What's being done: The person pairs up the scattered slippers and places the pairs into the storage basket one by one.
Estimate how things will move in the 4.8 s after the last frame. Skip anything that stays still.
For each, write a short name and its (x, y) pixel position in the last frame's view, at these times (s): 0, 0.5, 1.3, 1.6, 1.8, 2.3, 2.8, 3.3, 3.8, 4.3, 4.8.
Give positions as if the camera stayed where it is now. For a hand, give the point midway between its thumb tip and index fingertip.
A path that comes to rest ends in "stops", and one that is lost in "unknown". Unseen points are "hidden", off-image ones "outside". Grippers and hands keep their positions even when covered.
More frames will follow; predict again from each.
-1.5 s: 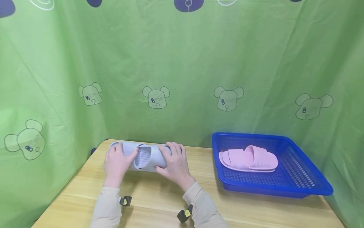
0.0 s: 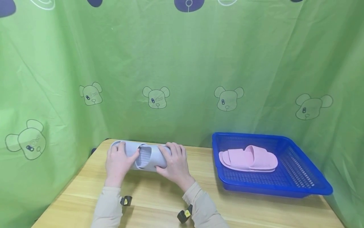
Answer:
pair of gray slippers: (147, 156) (148, 156) (150, 157) (152, 157) (153, 157) (155, 154) (158, 152) (160, 150) (169, 149) (178, 148) (187, 147)
left hand: (141, 146) (142, 146) (144, 147) (147, 146) (147, 146) (146, 144) (146, 143) (146, 142) (150, 143) (161, 147) (173, 152)
right hand: (167, 155) (168, 155) (169, 156) (171, 155) (172, 154) (175, 152) (178, 149) (181, 148) (189, 147) (197, 146) (204, 145)

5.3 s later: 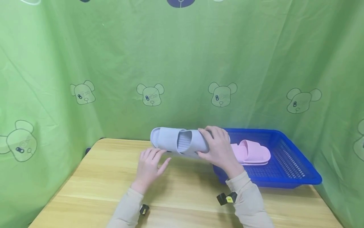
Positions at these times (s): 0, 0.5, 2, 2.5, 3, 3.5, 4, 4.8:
pair of gray slippers: (189, 142) (198, 140) (224, 138) (230, 138) (235, 139) (240, 140) (247, 143) (257, 147)
left hand: (177, 154) (182, 157) (202, 167) (215, 176) (223, 182) (228, 184) stops
right hand: (207, 141) (215, 139) (241, 135) (247, 136) (254, 136) (260, 138) (267, 140) (277, 144)

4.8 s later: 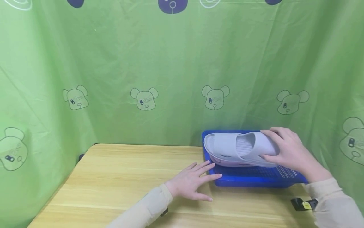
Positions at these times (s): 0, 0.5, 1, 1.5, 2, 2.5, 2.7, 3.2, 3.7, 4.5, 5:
pair of gray slippers: (250, 148) (256, 152) (257, 155) (257, 158) (257, 159) (256, 161) stops
right hand: (269, 144) (274, 148) (273, 149) (272, 151) (271, 153) (271, 156) (270, 156) stops

